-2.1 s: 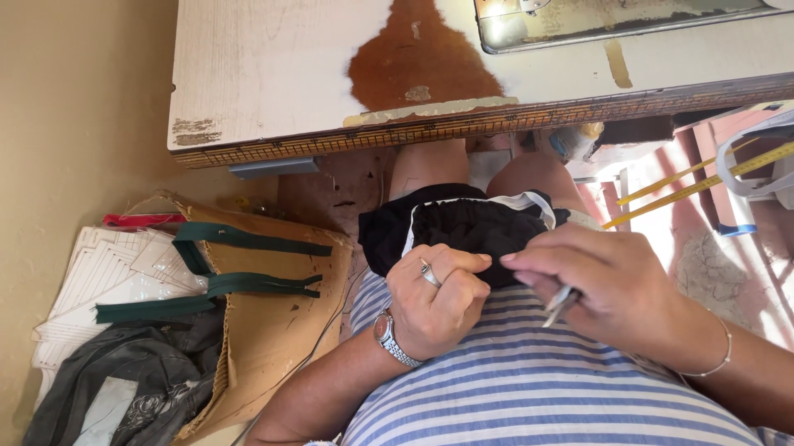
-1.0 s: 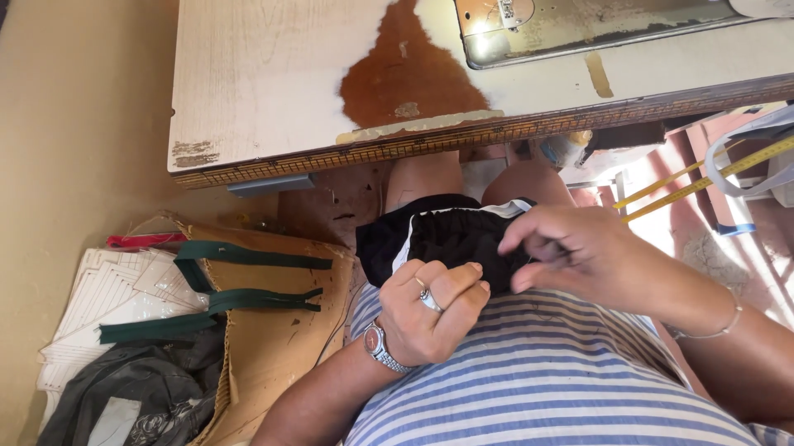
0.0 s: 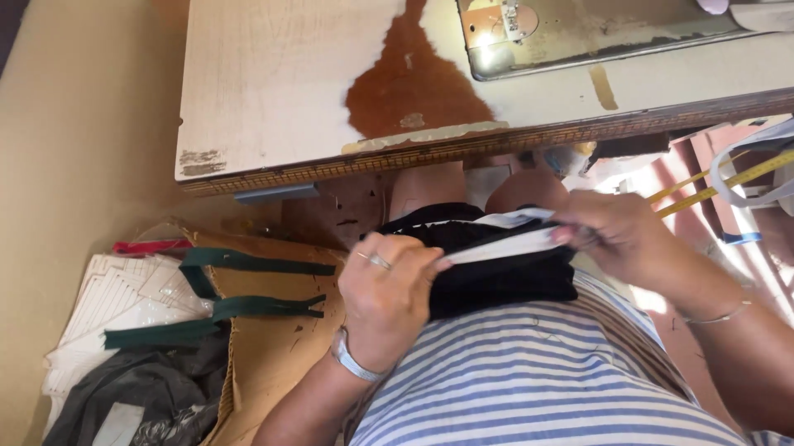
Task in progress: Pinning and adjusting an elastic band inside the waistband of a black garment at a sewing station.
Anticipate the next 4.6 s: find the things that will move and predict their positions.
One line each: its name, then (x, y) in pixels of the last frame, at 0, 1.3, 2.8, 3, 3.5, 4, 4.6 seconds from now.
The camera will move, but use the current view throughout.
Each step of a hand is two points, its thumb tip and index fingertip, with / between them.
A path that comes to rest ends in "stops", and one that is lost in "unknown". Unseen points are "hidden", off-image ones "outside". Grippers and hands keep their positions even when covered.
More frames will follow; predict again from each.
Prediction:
black garment with white elastic waistband: (478, 266) (451, 245) (450, 239) (447, 240) (447, 242) (474, 249) (477, 249)
small metal thread snips: (583, 235) (520, 260) (510, 299) (546, 271) (520, 300) (542, 256) (557, 265)
left hand: (449, 253)/(439, 254) (486, 276)/(491, 259) (492, 275)/(499, 265) (497, 280)/(501, 266) (484, 288)/(487, 285) (459, 274)/(475, 268) (458, 267)/(474, 274)
right hand: (551, 240)/(559, 240) (516, 275)/(512, 250) (509, 272)/(504, 258) (529, 243)/(533, 247) (535, 271)/(533, 264) (516, 267)/(506, 252) (540, 240)/(541, 232)

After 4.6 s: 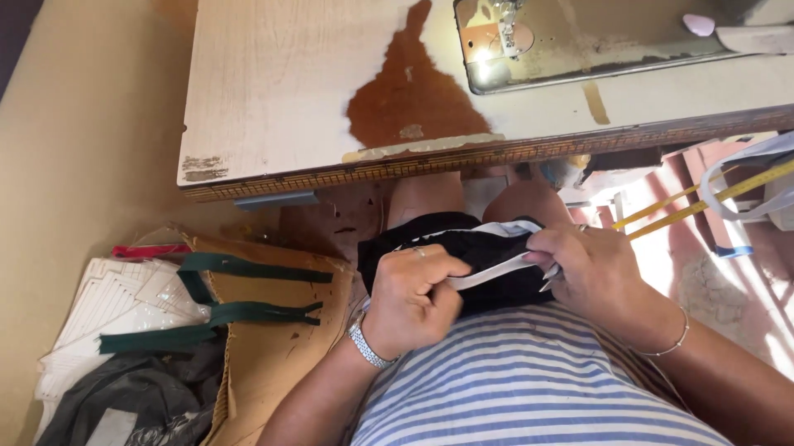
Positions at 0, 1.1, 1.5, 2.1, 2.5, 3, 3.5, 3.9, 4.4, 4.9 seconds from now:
black garment with white elastic waistband: (471, 258) (467, 263) (469, 260) (457, 254) (457, 252) (467, 253) (466, 261) (453, 249) stops
small metal thread snips: (550, 275) (632, 251) (597, 279) (548, 318) (540, 301) (534, 267) (547, 238) (529, 258) (558, 266) (529, 267)
left hand: (453, 275)/(468, 282) (437, 270)/(455, 293) (435, 274)/(458, 298) (454, 273)/(472, 296) (461, 285)/(471, 303) (464, 255)/(481, 245) (472, 270)/(480, 267) (476, 272)/(483, 261) (481, 280)/(484, 270) (478, 285)/(481, 276)
right hand: (533, 250)/(534, 243) (584, 269)/(584, 270) (730, 251)/(733, 256) (528, 262)/(518, 271) (516, 280)/(505, 281) (507, 269)/(497, 253) (517, 257)/(525, 228) (521, 277)/(514, 240) (509, 285)/(518, 252) (495, 284)/(507, 270)

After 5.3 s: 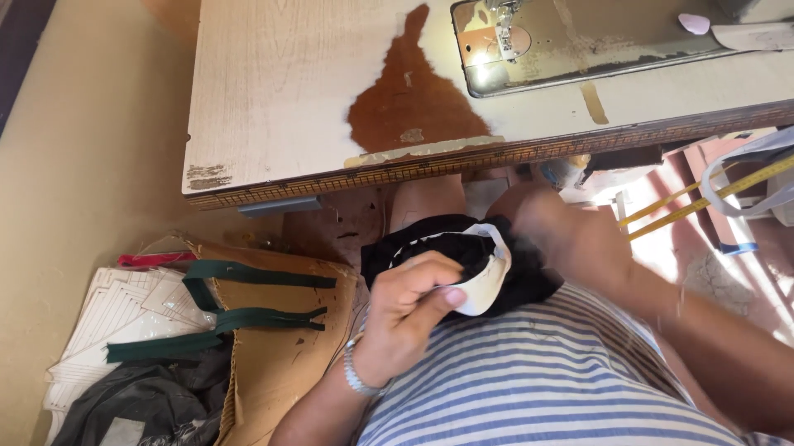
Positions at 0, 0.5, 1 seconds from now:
black garment with white elastic waistband: (469, 258) (463, 272) (484, 272)
small metal thread snips: (533, 264) (532, 259) (597, 275)
left hand: (465, 289)/(461, 297) (450, 294)/(435, 305) (480, 295)/(425, 239)
right hand: (527, 250)/(526, 246) (506, 279)/(502, 275) (547, 274)/(546, 266)

